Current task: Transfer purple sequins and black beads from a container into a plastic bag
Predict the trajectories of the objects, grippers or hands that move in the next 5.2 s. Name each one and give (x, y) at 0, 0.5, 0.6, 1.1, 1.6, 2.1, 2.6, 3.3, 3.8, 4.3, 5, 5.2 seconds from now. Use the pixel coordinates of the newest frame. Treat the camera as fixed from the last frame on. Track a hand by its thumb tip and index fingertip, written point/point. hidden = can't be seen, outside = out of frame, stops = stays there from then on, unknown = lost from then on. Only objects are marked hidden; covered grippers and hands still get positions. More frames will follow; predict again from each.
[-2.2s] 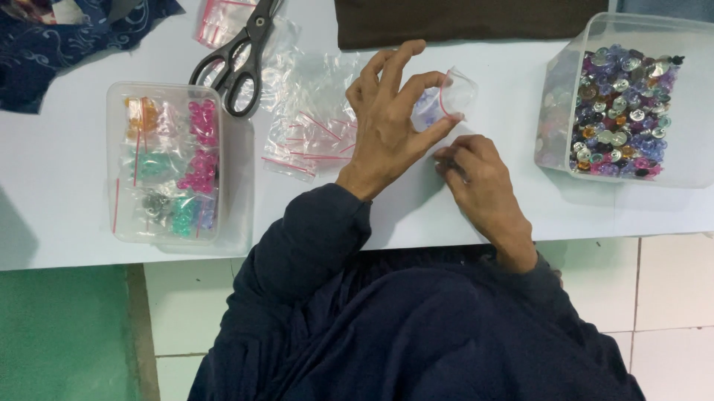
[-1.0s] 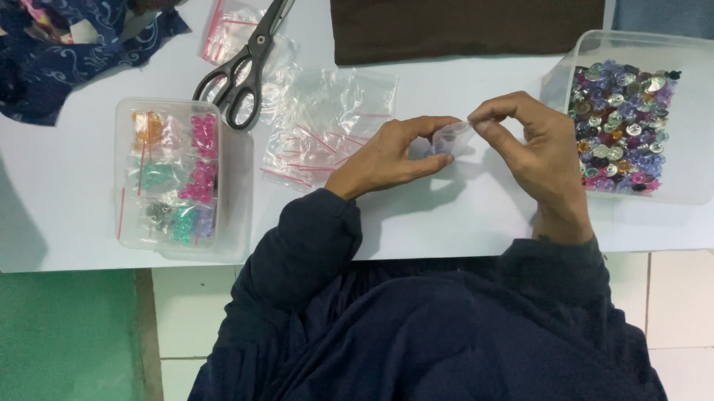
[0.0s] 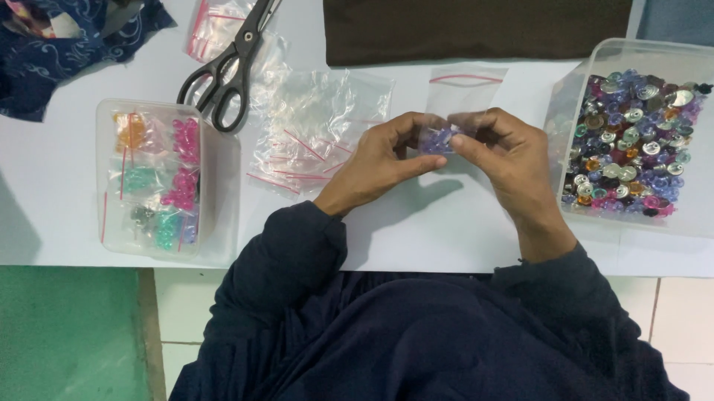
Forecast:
small zip bag of purple sequins: (457, 114) (471, 118) (474, 118) (477, 130) (481, 114) (473, 116) (467, 117) (470, 117) (474, 116) (470, 109) (472, 108) (477, 111)
left hand: (446, 164)/(446, 123) (446, 158)/(445, 139) (449, 167)/(447, 139) (458, 169)/(455, 142) (456, 141)/(451, 135) (444, 138)/(443, 129) (441, 134)/(438, 133) (452, 139)/(446, 136) (455, 142)/(448, 136) (453, 133)/(449, 130) (461, 142)/(455, 137) (463, 144)/(458, 138)
right hand: (444, 139)/(453, 131) (458, 133)/(458, 132) (462, 130)/(461, 130) (453, 140)/(459, 143) (457, 134)/(455, 130) (462, 129)/(463, 131) (453, 139)/(459, 136) (469, 124)/(465, 130) (460, 133)/(464, 132) (467, 127)/(466, 116) (462, 134)/(462, 124) (469, 130)/(469, 129)

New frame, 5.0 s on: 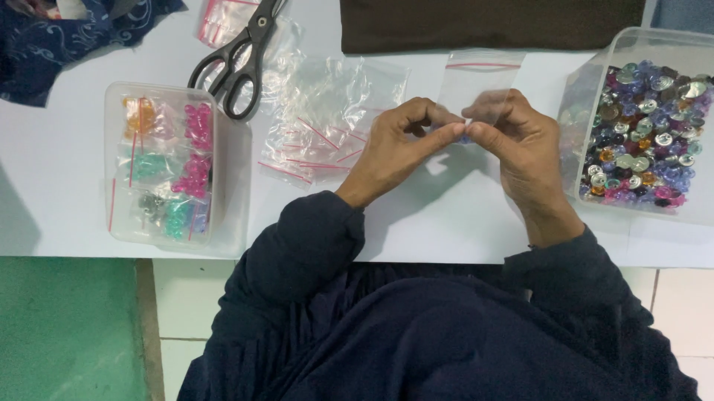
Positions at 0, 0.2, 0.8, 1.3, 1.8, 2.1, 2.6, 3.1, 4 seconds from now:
small zip bag of purple sequins: (476, 98) (481, 101) (484, 115) (485, 124) (490, 111) (486, 111) (479, 117) stops
left hand: (466, 132)/(460, 127) (468, 134)/(462, 129) (472, 137)/(464, 134) (475, 146)/(469, 144) (477, 137)/(471, 134) (473, 132)/(470, 129) (470, 140)/(469, 130) (470, 127)/(470, 115) (459, 118)/(458, 114)
right hand: (466, 124)/(466, 115) (472, 121)/(472, 120) (484, 118)/(483, 112) (487, 121)/(490, 106) (468, 131)/(471, 117) (499, 106)/(499, 98) (498, 111)/(503, 99) (498, 105)/(498, 97) (499, 108)/(505, 106)

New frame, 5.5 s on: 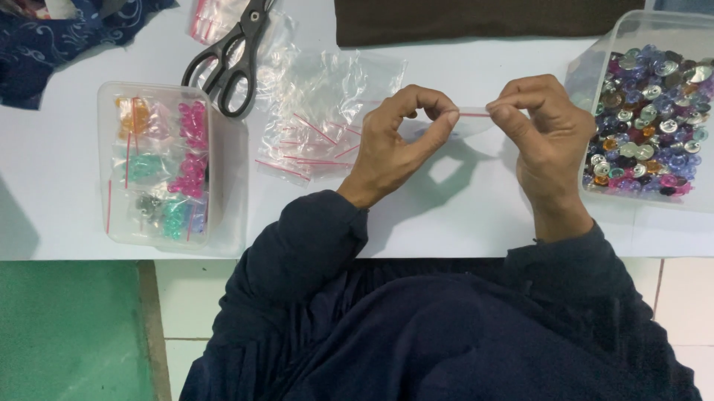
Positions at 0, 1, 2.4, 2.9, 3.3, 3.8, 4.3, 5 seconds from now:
small zip bag of purple sequins: (473, 120) (474, 126) (432, 129) (330, 213) (247, 216) (147, 169) (136, 162) (134, 149)
left hand: (454, 117)/(452, 113) (461, 120)/(460, 113) (420, 105)/(420, 101) (291, 210)/(287, 206) (210, 237)/(214, 235) (257, 196)/(204, 184) (274, 179)/(217, 151) (229, 110)/(156, 83)
right hand: (494, 104)/(490, 105) (432, 136)/(438, 131) (445, 139)/(434, 142) (371, 208)/(357, 197) (271, 179)/(258, 145) (155, 136)/(130, 128) (138, 123)/(108, 133) (335, 72)/(312, 52)

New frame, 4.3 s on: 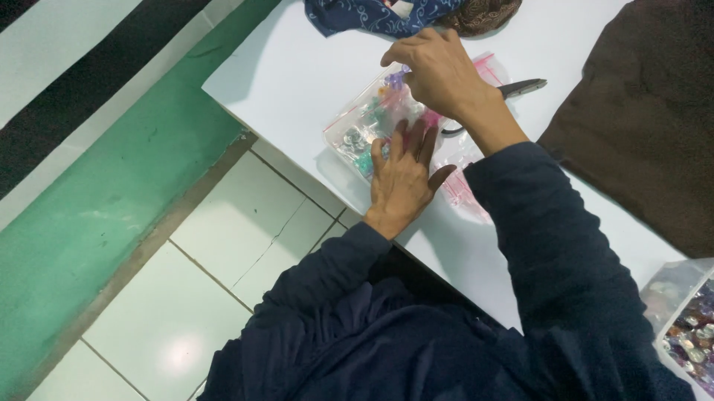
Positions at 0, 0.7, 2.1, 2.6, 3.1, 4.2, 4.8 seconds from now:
small zip bag of purple sequins: (396, 91) (402, 84) (409, 111) stops
left hand: (452, 166)/(433, 124) (467, 109)/(438, 65) (679, 364)/(713, 319) outside (674, 347)/outside (681, 349)/outside (634, 358)/outside
right hand: (407, 75)/(387, 66) (590, 130)/(584, 113) outside outside outside outside outside

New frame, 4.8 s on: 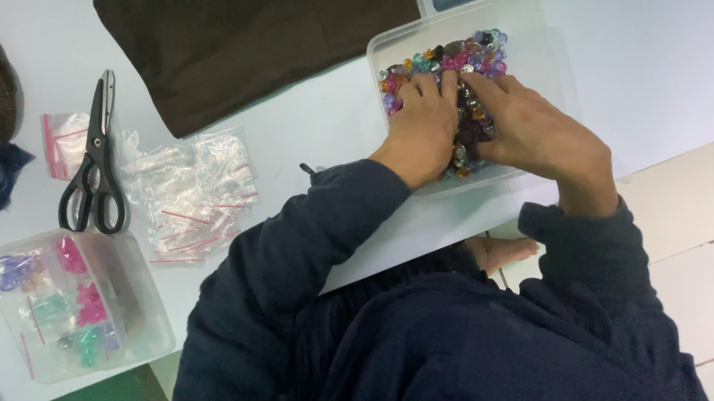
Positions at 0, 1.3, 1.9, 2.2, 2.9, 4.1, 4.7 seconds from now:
black bead: hidden hidden hidden hidden (477, 87) (351, 168) (352, 161)
left hand: (430, 157)/(442, 72) (467, 89)/(491, 46) (432, 93)/(448, 93) (426, 107)/(432, 109) (469, 93)/(470, 81) (351, 172)/(358, 157) (347, 166)/(344, 158)
right hand: (482, 150)/(463, 75) (525, 82)/(509, 57) (502, 95)/(467, 84) (514, 58)/(489, 33) (474, 93)/(477, 81) (356, 169)/(350, 164) (357, 162)/(355, 156)

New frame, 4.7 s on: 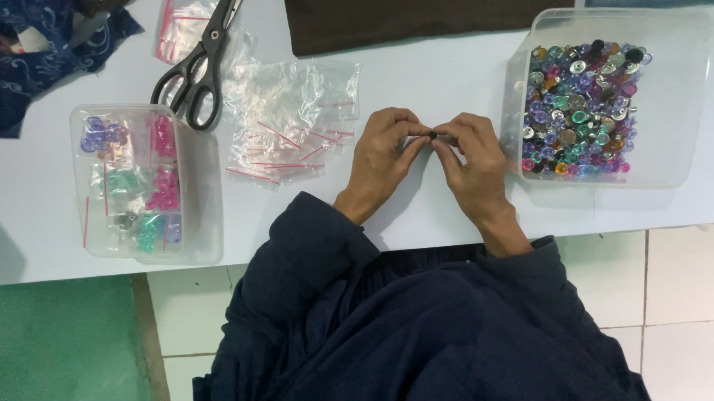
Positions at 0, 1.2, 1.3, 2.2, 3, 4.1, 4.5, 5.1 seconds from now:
black bead: hidden hidden hidden (586, 136) (449, 137) (457, 143) stops
left hand: (425, 138)/(424, 129) (548, 135)/(546, 135) (542, 137)/(543, 144) (590, 145)/(576, 153) (433, 127)/(441, 113) (595, 92)/(635, 72) (593, 62)/(593, 73) (557, 113)/(570, 109)
right hand: (437, 137)/(439, 129) (560, 152)/(565, 142) (567, 151)/(567, 145) (586, 142)/(593, 124) (450, 139)/(455, 134) (664, 77)/(658, 66) (636, 91)/(616, 68) (626, 126)/(619, 137)

